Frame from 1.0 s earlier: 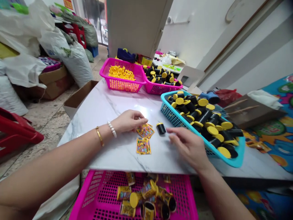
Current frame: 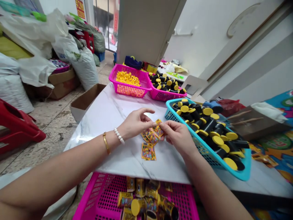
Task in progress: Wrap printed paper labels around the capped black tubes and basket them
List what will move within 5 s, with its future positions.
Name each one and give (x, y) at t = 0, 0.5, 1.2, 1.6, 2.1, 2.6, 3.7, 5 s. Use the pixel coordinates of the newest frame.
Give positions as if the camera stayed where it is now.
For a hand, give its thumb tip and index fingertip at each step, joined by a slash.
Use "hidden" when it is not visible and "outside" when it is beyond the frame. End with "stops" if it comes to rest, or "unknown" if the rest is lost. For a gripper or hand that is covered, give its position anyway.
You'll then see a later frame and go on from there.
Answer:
black tube with yellow cap: hidden hidden hidden hidden hidden hidden (169, 124) (157, 125)
yellow printed label sleeve: (158, 128) (163, 129) (163, 125) (165, 126) (164, 127) (164, 126) (154, 121) (152, 122)
left hand: (158, 126)/(157, 115) (157, 117)/(153, 127) (159, 119)/(157, 129) (160, 120)/(156, 126) (165, 125)/(160, 128) (162, 123)/(156, 127) (153, 119)/(154, 121) (159, 125)/(156, 124)
right hand: (160, 123)/(159, 131) (166, 123)/(161, 132) (167, 124)/(164, 135) (168, 124)/(164, 135) (165, 125)/(163, 137) (167, 125)/(164, 135) (167, 125)/(169, 120) (161, 130)/(163, 118)

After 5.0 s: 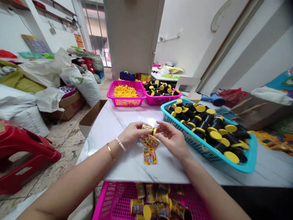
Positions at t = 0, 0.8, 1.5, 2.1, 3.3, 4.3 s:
black tube with yellow cap: (152, 130) (152, 131) (154, 136) (154, 139) hidden hidden
yellow printed label sleeve: (147, 128) (150, 130) (153, 136) (153, 138) hidden hidden
left hand: (153, 130)/(152, 129) (154, 128)/(153, 130) (153, 130)/(152, 137) (152, 126)/(152, 130) (154, 130)/(151, 134) (150, 124)/(152, 129)
right hand: (156, 134)/(157, 123) (155, 134)/(155, 127) (158, 135)/(156, 131) (158, 140)/(155, 134) (156, 131)/(157, 128) (159, 122)/(160, 134)

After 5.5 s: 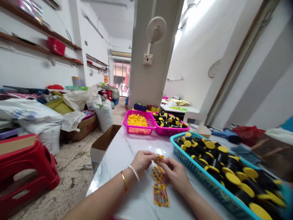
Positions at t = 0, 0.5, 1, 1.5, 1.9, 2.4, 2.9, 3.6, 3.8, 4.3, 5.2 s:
yellow printed label sleeve: (159, 159) (162, 157) (161, 159) (158, 154) (156, 151) (156, 152) (157, 154) (156, 158) (156, 159) (159, 162) outside
black tube with yellow cap: hidden hidden hidden hidden (169, 152) (164, 154) (164, 156) (158, 159) (157, 159) (161, 163) outside
left hand: (162, 155)/(159, 158) (161, 156)/(158, 157) (162, 159)/(161, 161) (156, 152)/(158, 152) (155, 150)/(157, 150) (155, 150)/(155, 151) (157, 150)/(156, 153) (162, 159)/(162, 158) (162, 163)/(161, 160) (159, 153)/(159, 162) (162, 156)/(158, 161)
right hand: (161, 162)/(163, 168) (164, 160)/(162, 164) (181, 153)/(179, 151) (210, 146)/(206, 142) (173, 153)/(172, 145) (165, 155)/(167, 153) (165, 157)/(167, 155) (162, 163)/(162, 157) (161, 164)/(162, 159) (163, 167)/(162, 158) outside

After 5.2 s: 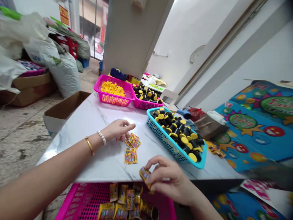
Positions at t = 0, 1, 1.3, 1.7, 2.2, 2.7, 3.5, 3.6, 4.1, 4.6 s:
black tube with yellow cap: hidden (152, 137) (147, 147) (147, 147) (147, 147) (147, 147) (150, 143) (151, 139) (147, 130) (144, 131)
yellow printed label sleeve: hidden (135, 139) (138, 137) (140, 138) (144, 130) (138, 130) (136, 131) (137, 133) (135, 128) (135, 130)
left hand: (138, 125)/(132, 130) (132, 137)/(133, 138) (135, 133)/(137, 135) (137, 138)/(142, 132) (140, 127)/(138, 136) (139, 129)/(137, 131) (136, 130)/(135, 130) (137, 131)/(135, 132) (134, 126)/(136, 127) (134, 125)/(135, 127)
right hand: (149, 192)/(145, 186) (155, 135)/(151, 133) (149, 139)/(150, 132) (141, 135)/(141, 141) (150, 123)/(148, 133) (145, 135)/(143, 134) (151, 140)/(145, 141) (144, 137)/(142, 138) (150, 130)/(149, 122) (144, 133)/(146, 127)

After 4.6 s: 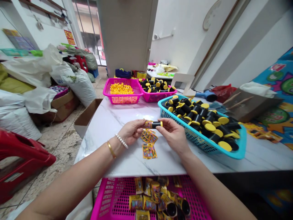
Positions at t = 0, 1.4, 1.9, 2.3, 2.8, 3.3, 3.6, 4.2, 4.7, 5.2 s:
black tube with yellow cap: (157, 125) (151, 129) (153, 129) (153, 131) (155, 131) (155, 132) (154, 134) (154, 134) (168, 170) (168, 184)
yellow printed label sleeve: (148, 125) (148, 129) (151, 129) (153, 132) (154, 131) (154, 132) (153, 134) (152, 134) (168, 171) hidden
left hand: (146, 120)/(147, 122) (153, 125)/(151, 125) (153, 126)/(153, 124) (155, 125)/(151, 128) (153, 126)/(151, 132) (153, 126)/(152, 133) (154, 126)/(151, 135) (154, 126)/(155, 137) (152, 123)/(150, 130) (152, 129)/(149, 133)
right hand: (157, 127)/(159, 121) (154, 133)/(154, 125) (154, 132)/(156, 126) (155, 130)/(152, 127) (159, 133)/(159, 129) (158, 134)/(157, 128) (157, 134)/(158, 132) (157, 136)/(158, 134) (172, 181)/(169, 178) (198, 123)/(198, 117)

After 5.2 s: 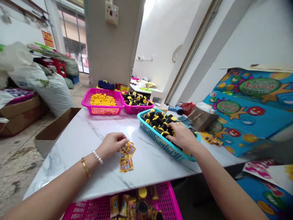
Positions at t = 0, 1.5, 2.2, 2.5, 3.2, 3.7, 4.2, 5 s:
yellow printed label sleeve: hidden (133, 123) (118, 128) (123, 131) (131, 127) (128, 129) (126, 128) (129, 128)
left hand: (130, 139)/(128, 143) (121, 126)/(121, 125) (119, 122)/(118, 127) (124, 125)/(122, 131) (123, 123)/(125, 131) (126, 126)/(123, 133) (127, 127)/(126, 128) (127, 126)/(126, 131)
right hand: (168, 132)/(168, 127) (133, 118)/(136, 128) (125, 137)/(129, 144) (130, 129)/(128, 134) (135, 124)/(137, 132) (133, 127)/(133, 133) (130, 130)/(129, 133) (134, 128)/(134, 132)

